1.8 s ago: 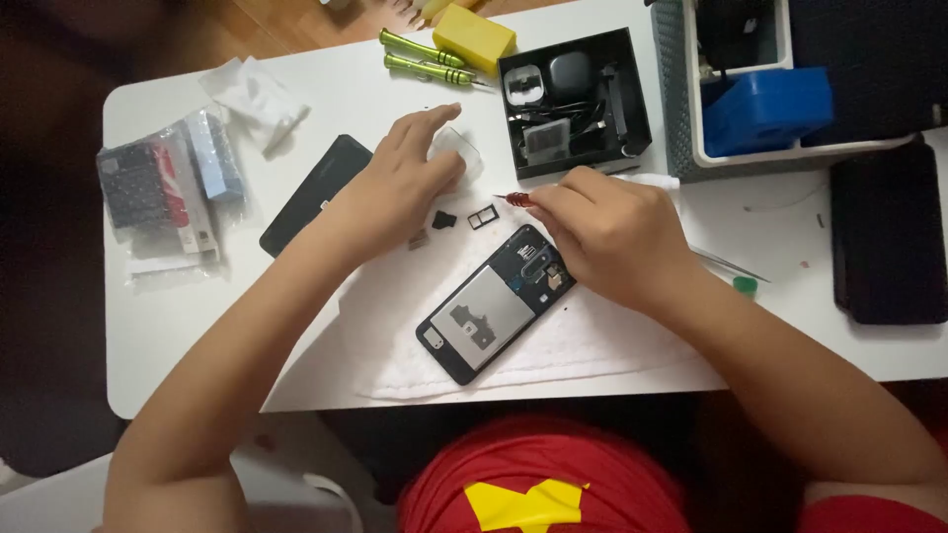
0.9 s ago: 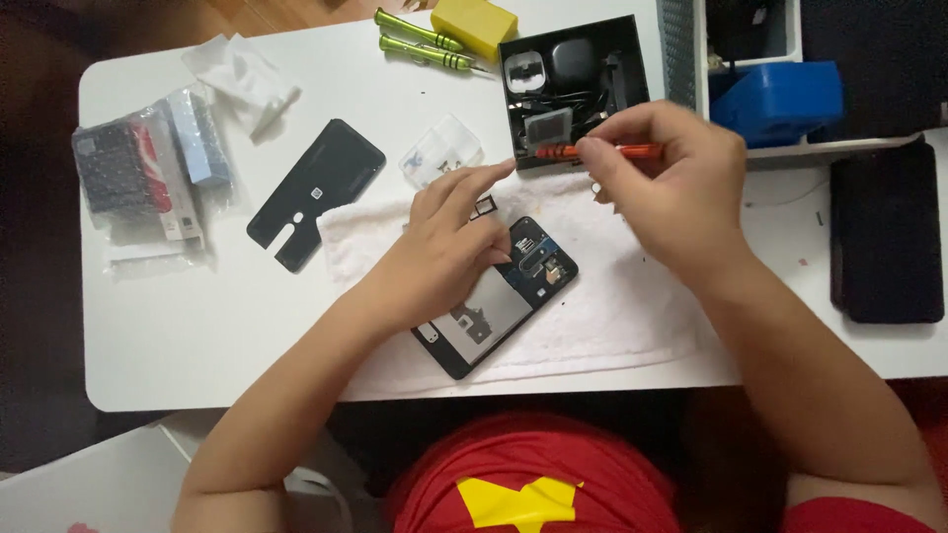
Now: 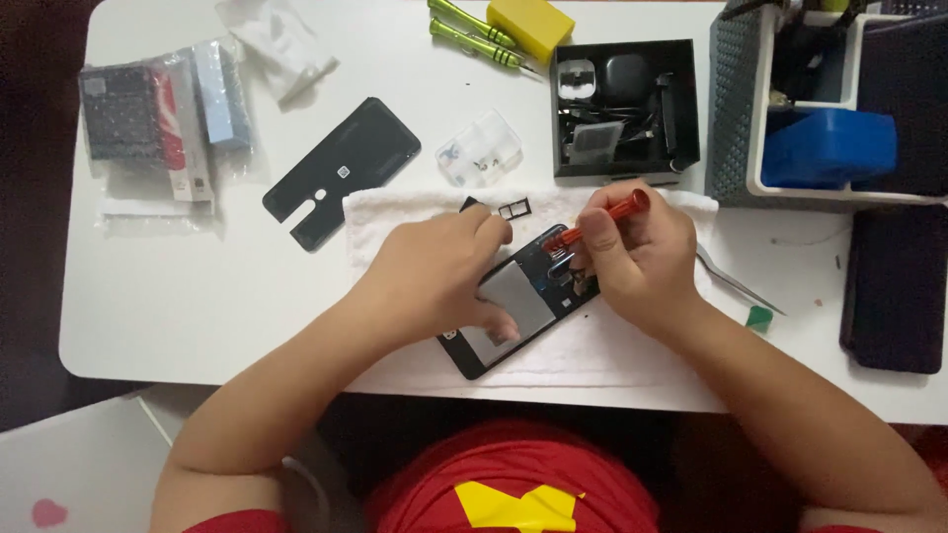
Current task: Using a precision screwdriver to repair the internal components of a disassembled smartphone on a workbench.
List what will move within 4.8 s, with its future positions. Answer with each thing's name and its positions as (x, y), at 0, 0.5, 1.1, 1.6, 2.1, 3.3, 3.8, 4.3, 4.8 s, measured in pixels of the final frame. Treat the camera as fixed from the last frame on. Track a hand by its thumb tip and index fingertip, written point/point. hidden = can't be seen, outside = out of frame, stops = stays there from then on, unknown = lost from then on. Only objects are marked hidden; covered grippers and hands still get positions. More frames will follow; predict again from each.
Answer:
left hand: (510, 337)/(501, 236) (497, 305)/(495, 223) (504, 306)/(498, 262) (509, 304)/(505, 258) (517, 305)/(508, 258) (514, 299)/(513, 257) (517, 302)/(517, 256) (514, 294)/(513, 257) (514, 291)/(513, 258)

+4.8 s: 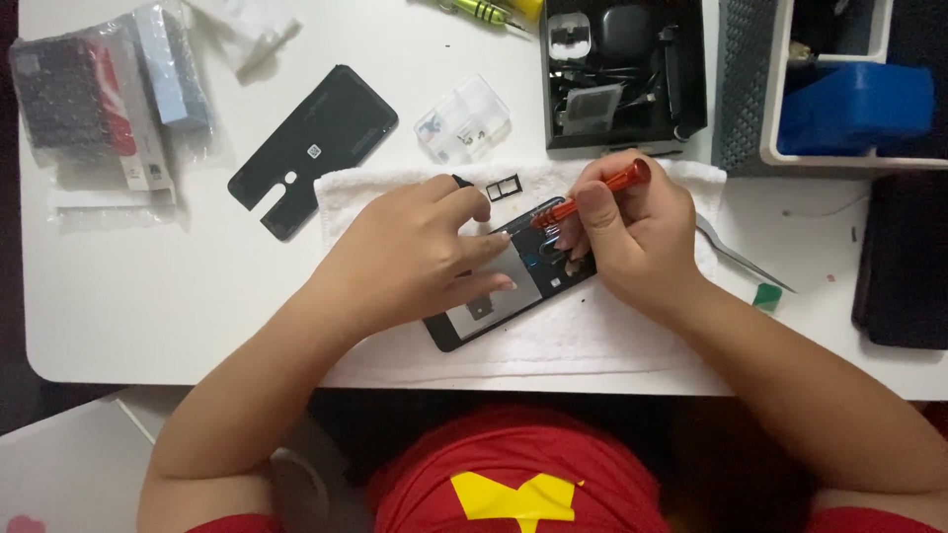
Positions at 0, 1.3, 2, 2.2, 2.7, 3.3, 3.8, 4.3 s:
red precision screwdriver: (591, 195) (591, 198) (591, 198) (589, 199) (590, 197) (583, 218) (538, 204) hidden
left hand: (504, 279)/(503, 243) (502, 273)/(501, 241) (502, 275)/(501, 241) (502, 275)/(501, 243) (504, 276)/(501, 245) (488, 228)/(497, 213) (518, 226)/(523, 210) (508, 224)/(502, 238)
right hand: (587, 184)/(575, 197) (587, 184)/(578, 199) (585, 186)/(576, 198) (585, 186)/(577, 198) (586, 184)/(578, 199) (555, 215)/(563, 214) (494, 220)/(545, 225) (481, 222)/(570, 221)

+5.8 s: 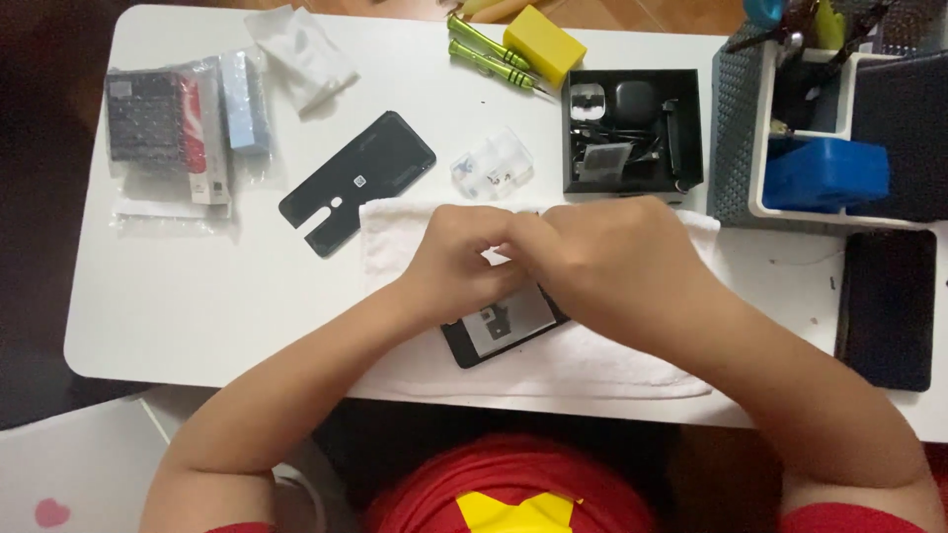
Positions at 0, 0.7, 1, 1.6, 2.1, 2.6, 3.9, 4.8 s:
red precision screwdriver: hidden hidden hidden (567, 133) (555, 141) (555, 141) (626, 206) (618, 215)
small clear plastic screw box: (490, 164) (490, 164) (490, 164) (498, 161) (498, 158) (500, 160) (509, 155) (515, 152)
left hand: (533, 257)/(535, 260) (547, 269)/(532, 268) (546, 250)/(545, 260) (489, 168)/(494, 157) (486, 163)/(501, 146) (476, 166)/(502, 160) (484, 186)/(496, 177) (462, 225)/(507, 177)
right hand: (559, 245)/(532, 237) (551, 268)/(567, 257) (538, 267)/(555, 261) (560, 109)/(572, 119) (546, 124)/(561, 129) (545, 129)/(561, 133) (631, 190)/(629, 195) (609, 202)/(607, 206)

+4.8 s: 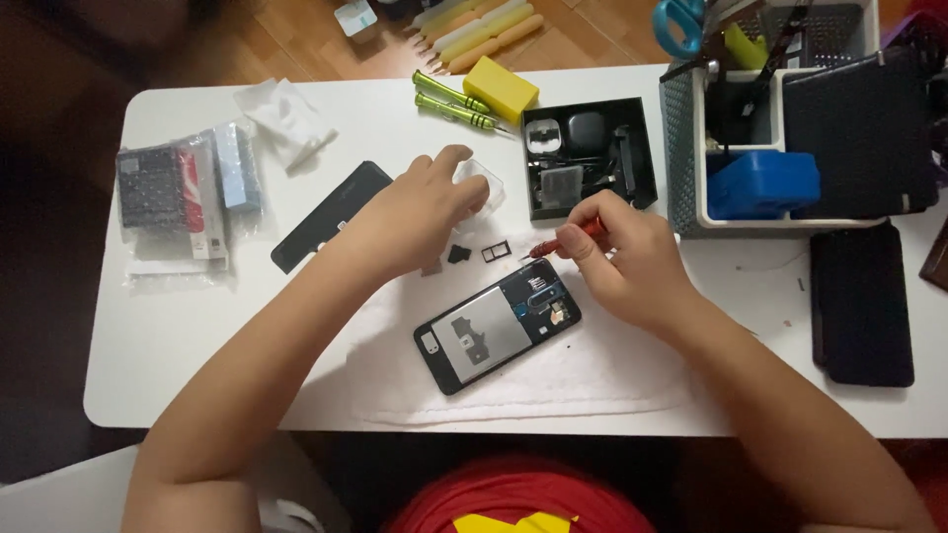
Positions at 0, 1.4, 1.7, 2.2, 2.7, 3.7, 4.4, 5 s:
red precision screwdriver: (572, 238) (588, 242) (591, 256) (567, 262) (571, 253) (568, 260) (570, 264) (581, 262)
left hand: (433, 259)/(470, 211) (515, 309)/(512, 307) (505, 299)/(509, 294) (498, 309)/(503, 297) (493, 312)/(507, 302) (498, 320)/(494, 302) (494, 315)/(494, 299) (500, 323)/(494, 311)
right hand: (560, 228)/(563, 230) (574, 221)/(582, 228) (559, 244)/(584, 243) (551, 239)/(554, 261) (561, 226)/(558, 248) (556, 234)/(559, 258) (556, 237)/(559, 261) (571, 235)/(570, 256)

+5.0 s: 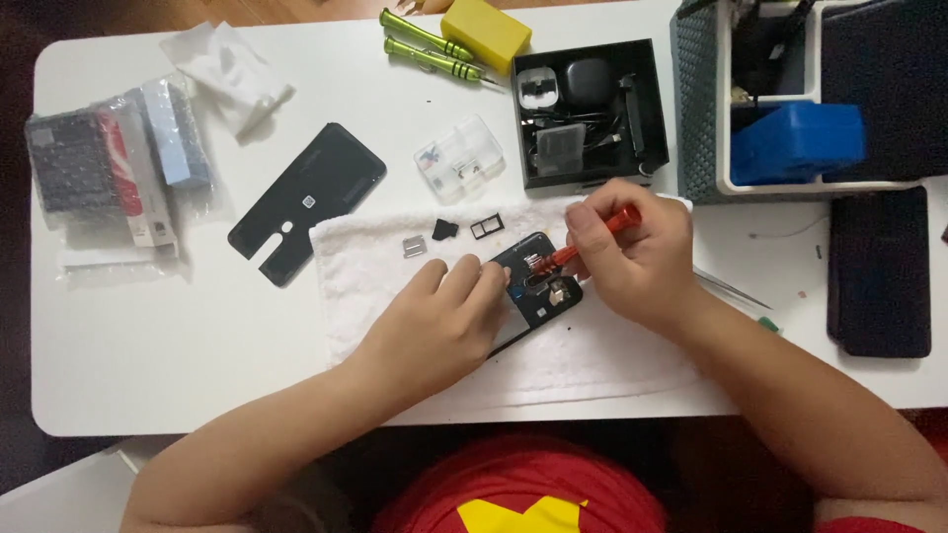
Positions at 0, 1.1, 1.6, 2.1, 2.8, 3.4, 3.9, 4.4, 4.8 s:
red precision screwdriver: (587, 240) (599, 267) (589, 271) (590, 273) (589, 276) (592, 273) (588, 275) stops
right hand: (575, 210)/(573, 233) (597, 241)/(590, 263) (580, 252)/(577, 268) (575, 259)/(577, 267) (577, 258)/(580, 266) (585, 255)/(589, 262) (578, 257)/(583, 267) stops

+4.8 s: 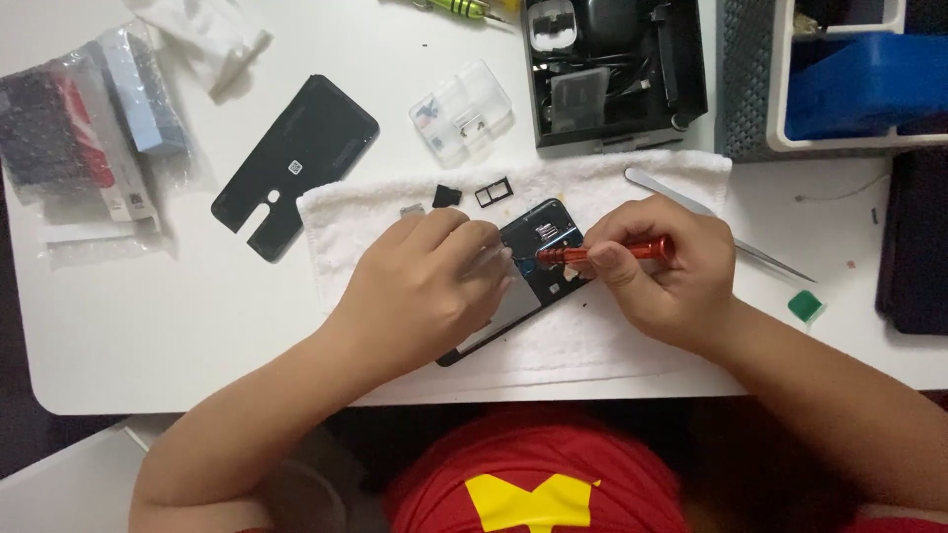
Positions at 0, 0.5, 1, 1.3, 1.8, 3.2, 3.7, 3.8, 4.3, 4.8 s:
left hand: (496, 271)/(496, 268) (496, 271)/(500, 263) (516, 256)/(497, 260) (515, 262)/(503, 256) (509, 256)/(486, 257) (511, 272)/(503, 281) (520, 269)/(519, 264) (529, 262)/(515, 274) (511, 256)/(497, 281) (528, 264)/(518, 258)
right hand: (595, 232)/(600, 242) (593, 238)/(602, 245) (587, 260)/(594, 245) (599, 254)/(603, 242) (595, 260)/(599, 246) (509, 262)/(544, 232) (550, 237)/(560, 251) (491, 251)/(572, 246) (508, 246)/(553, 251) (514, 248)/(546, 252)

